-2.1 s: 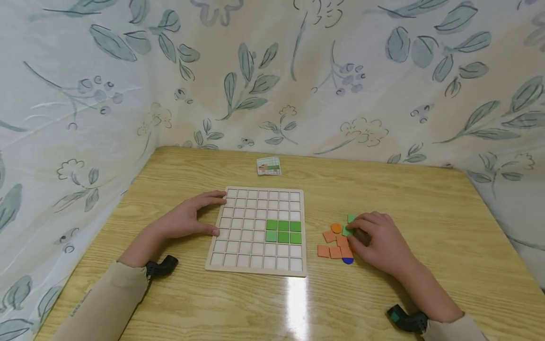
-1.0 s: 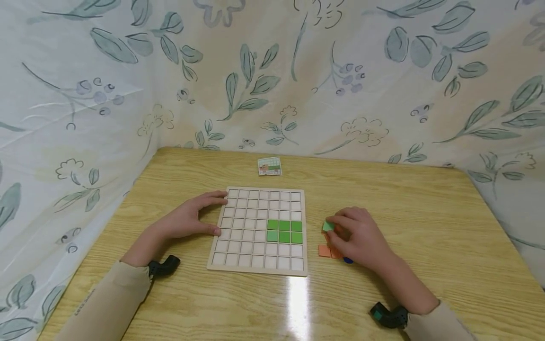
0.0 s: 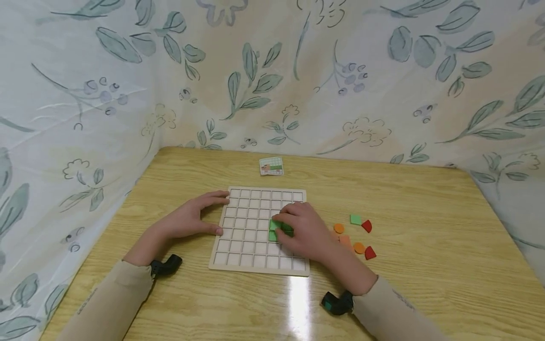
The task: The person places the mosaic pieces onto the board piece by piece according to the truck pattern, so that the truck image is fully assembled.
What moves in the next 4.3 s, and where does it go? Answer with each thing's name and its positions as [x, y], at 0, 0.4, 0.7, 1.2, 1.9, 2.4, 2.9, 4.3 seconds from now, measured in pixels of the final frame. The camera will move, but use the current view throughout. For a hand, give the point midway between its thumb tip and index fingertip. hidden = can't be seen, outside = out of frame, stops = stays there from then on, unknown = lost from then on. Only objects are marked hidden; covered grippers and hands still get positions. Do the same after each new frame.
light green square tile: [274, 225] [262, 224] stops
right hand: [276, 227] [264, 226] [263, 225] [263, 225] [267, 226] [277, 224] [303, 220] [357, 220]

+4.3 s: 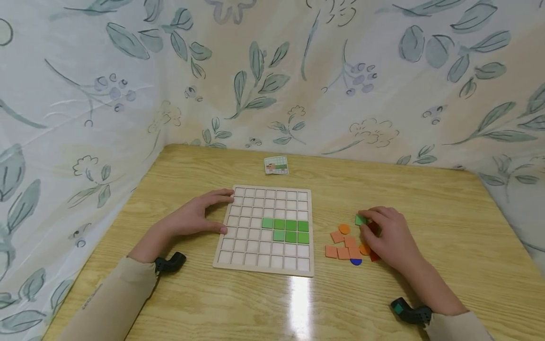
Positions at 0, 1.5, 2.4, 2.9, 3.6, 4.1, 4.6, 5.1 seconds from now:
light green square tile: [360, 220] [318, 226] [271, 234] [266, 234] stops
right hand: [363, 221] [320, 226] [271, 234] [266, 237] [265, 236] [272, 234] [299, 237] [323, 245]

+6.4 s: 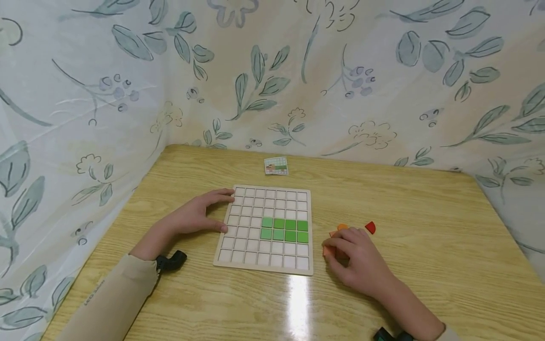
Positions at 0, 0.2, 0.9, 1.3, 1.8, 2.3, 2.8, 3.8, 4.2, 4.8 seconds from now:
orange square tile: [328, 251] [327, 250] [305, 238] [285, 235] [261, 233] [255, 232] stops
right hand: [327, 253] [326, 251] [304, 241] [284, 237] [260, 235] [253, 233] [253, 234] [267, 236] [288, 234] [324, 233]

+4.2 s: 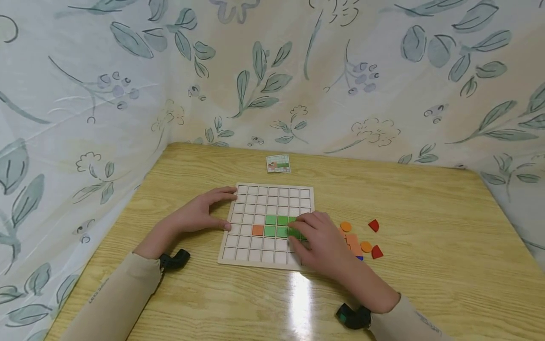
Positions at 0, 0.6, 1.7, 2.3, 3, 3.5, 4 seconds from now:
orange square tile: hidden hidden [344, 251] [342, 252] [325, 243] [299, 238] [281, 233]
right hand: [291, 233] [327, 231] [343, 253] [342, 251] [323, 243] [296, 239] [278, 233]

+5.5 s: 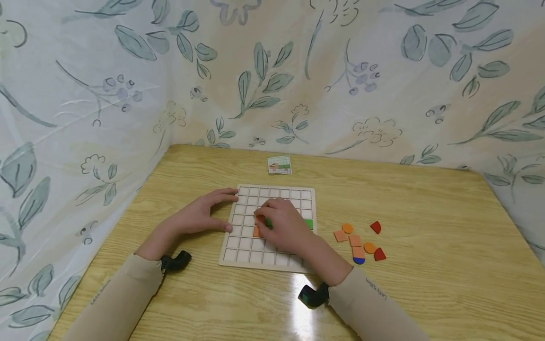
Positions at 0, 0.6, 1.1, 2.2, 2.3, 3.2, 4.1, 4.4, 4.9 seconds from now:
right hand: [257, 221] [258, 222] [260, 222] [304, 230] [311, 230] [338, 238] [334, 242] stops

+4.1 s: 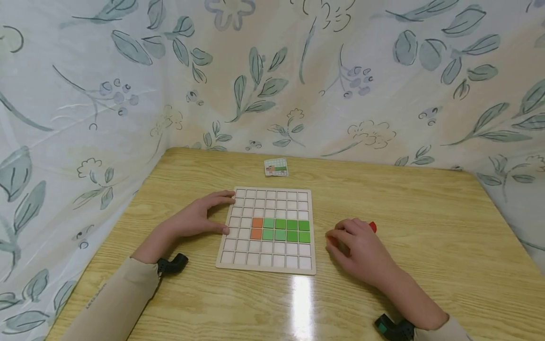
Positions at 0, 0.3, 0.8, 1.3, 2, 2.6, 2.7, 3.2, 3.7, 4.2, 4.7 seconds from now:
orange square tile: [333, 241] [330, 243] [329, 242] [314, 233] [275, 227] [260, 214] stops
right hand: [330, 243] [329, 246] [329, 243] [314, 235] [274, 230] [257, 218] [256, 217] [257, 212] [257, 212] [258, 211] [263, 218]

